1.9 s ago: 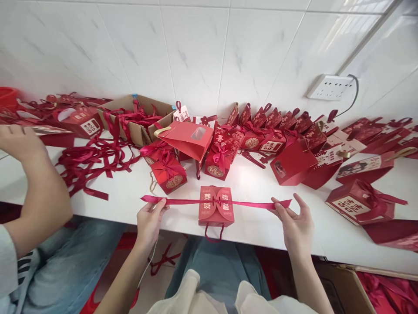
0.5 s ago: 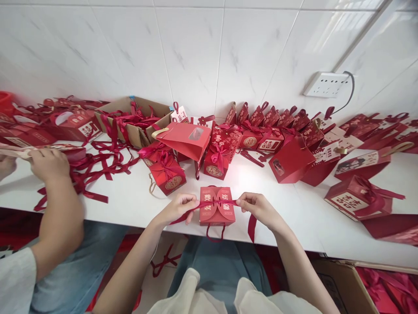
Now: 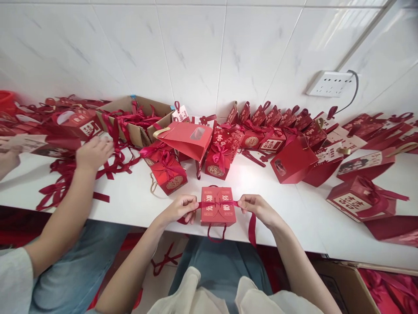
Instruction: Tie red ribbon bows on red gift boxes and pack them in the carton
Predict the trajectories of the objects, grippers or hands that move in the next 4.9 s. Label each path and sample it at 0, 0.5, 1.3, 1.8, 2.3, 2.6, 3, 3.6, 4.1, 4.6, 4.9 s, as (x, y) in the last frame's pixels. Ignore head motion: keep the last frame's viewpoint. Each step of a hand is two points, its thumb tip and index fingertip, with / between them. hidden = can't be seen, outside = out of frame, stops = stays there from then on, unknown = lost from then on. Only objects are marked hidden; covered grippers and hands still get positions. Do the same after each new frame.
red satin ribbon: (217, 204) (216, 205) (212, 197) (213, 202) (214, 199) (215, 200) (217, 201) (219, 201) (217, 200) (217, 203) (217, 204)
left hand: (200, 204)/(190, 212) (201, 200)/(193, 211) (205, 202)/(207, 207) (214, 192)/(215, 199) (212, 191)/(213, 194) (210, 198)/(212, 201) (218, 204)/(219, 203) (215, 195)/(217, 206) (212, 195)/(215, 206) (204, 202)/(203, 209) (204, 205)/(203, 214)
right hand: (237, 202)/(243, 211) (226, 201)/(221, 205) (218, 198)/(214, 193) (216, 201)/(218, 194) (217, 200)/(223, 196) (220, 199)/(223, 198) (222, 199)/(223, 199) (223, 206)/(222, 205) (226, 204)/(221, 207) (236, 202)/(233, 205) (228, 209)/(236, 213)

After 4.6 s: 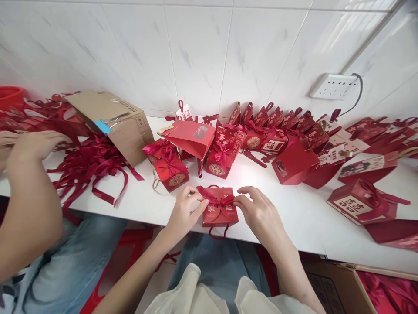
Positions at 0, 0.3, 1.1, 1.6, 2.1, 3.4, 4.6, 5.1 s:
square red gift box with gold characters: (219, 208) (219, 207) (218, 205) (219, 207) (222, 208) (220, 206) (229, 203) (231, 204)
red satin ribbon: (219, 201) (218, 202) (218, 200) (220, 202) (224, 200) (220, 202) (229, 199) (233, 200)
left hand: (206, 199)/(204, 206) (206, 203)/(205, 211) (204, 200)/(201, 210) (199, 200)/(197, 207) (216, 203)/(221, 202) (204, 198)/(199, 210) (207, 196)/(207, 196) (211, 219)/(209, 225)
right hand: (238, 200)/(234, 203) (229, 207)/(237, 211) (232, 202)/(239, 214) (242, 198)/(242, 212) (230, 181)/(232, 188) (236, 198)/(244, 212) (227, 226)/(250, 191) (236, 224)/(250, 187)

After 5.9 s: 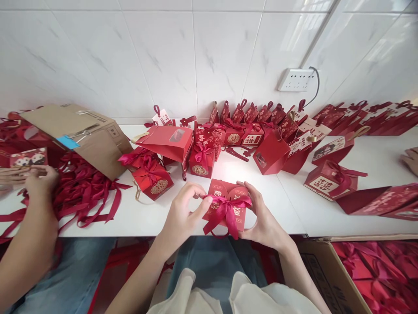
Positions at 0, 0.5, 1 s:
square red gift box with gold characters: (226, 204) (236, 211) (246, 218)
red satin ribbon: (227, 206) (246, 214) (257, 222)
left hand: (209, 198)/(206, 204) (247, 238)/(246, 247) (260, 249)/(257, 260)
right hand: (232, 230)/(244, 182) (239, 240)/(266, 186) (247, 244)/(278, 191)

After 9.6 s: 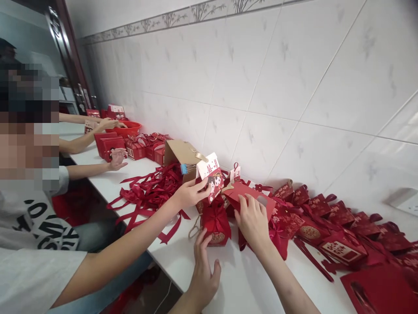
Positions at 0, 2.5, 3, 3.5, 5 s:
plain red gift box with gold loop: (250, 199) (233, 258) (216, 263) (225, 277) (220, 280)
left hand: (213, 261)/(213, 239) (226, 264)/(225, 249) (214, 274)/(213, 257) (209, 289)/(203, 263) (205, 283)/(201, 258)

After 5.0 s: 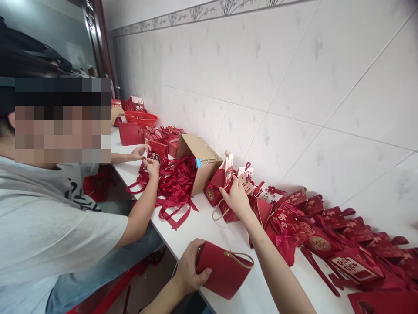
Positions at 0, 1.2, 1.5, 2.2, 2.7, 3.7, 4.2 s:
red and white gift box with cartoon couple: (228, 174) (211, 203) stops
red gift box with gold floral pattern: (261, 210) (261, 210) (261, 210) (279, 236) (253, 259) (240, 237) hidden
left hand: (210, 268)/(207, 247) (210, 265)/(206, 244) (210, 264)/(206, 244) (207, 258)/(203, 241) stops
right hand: (222, 189)/(232, 178) (224, 214)/(222, 210) (220, 214)/(222, 220) (301, 230)/(298, 224) (266, 247)/(259, 231) (243, 260)/(243, 248) unknown

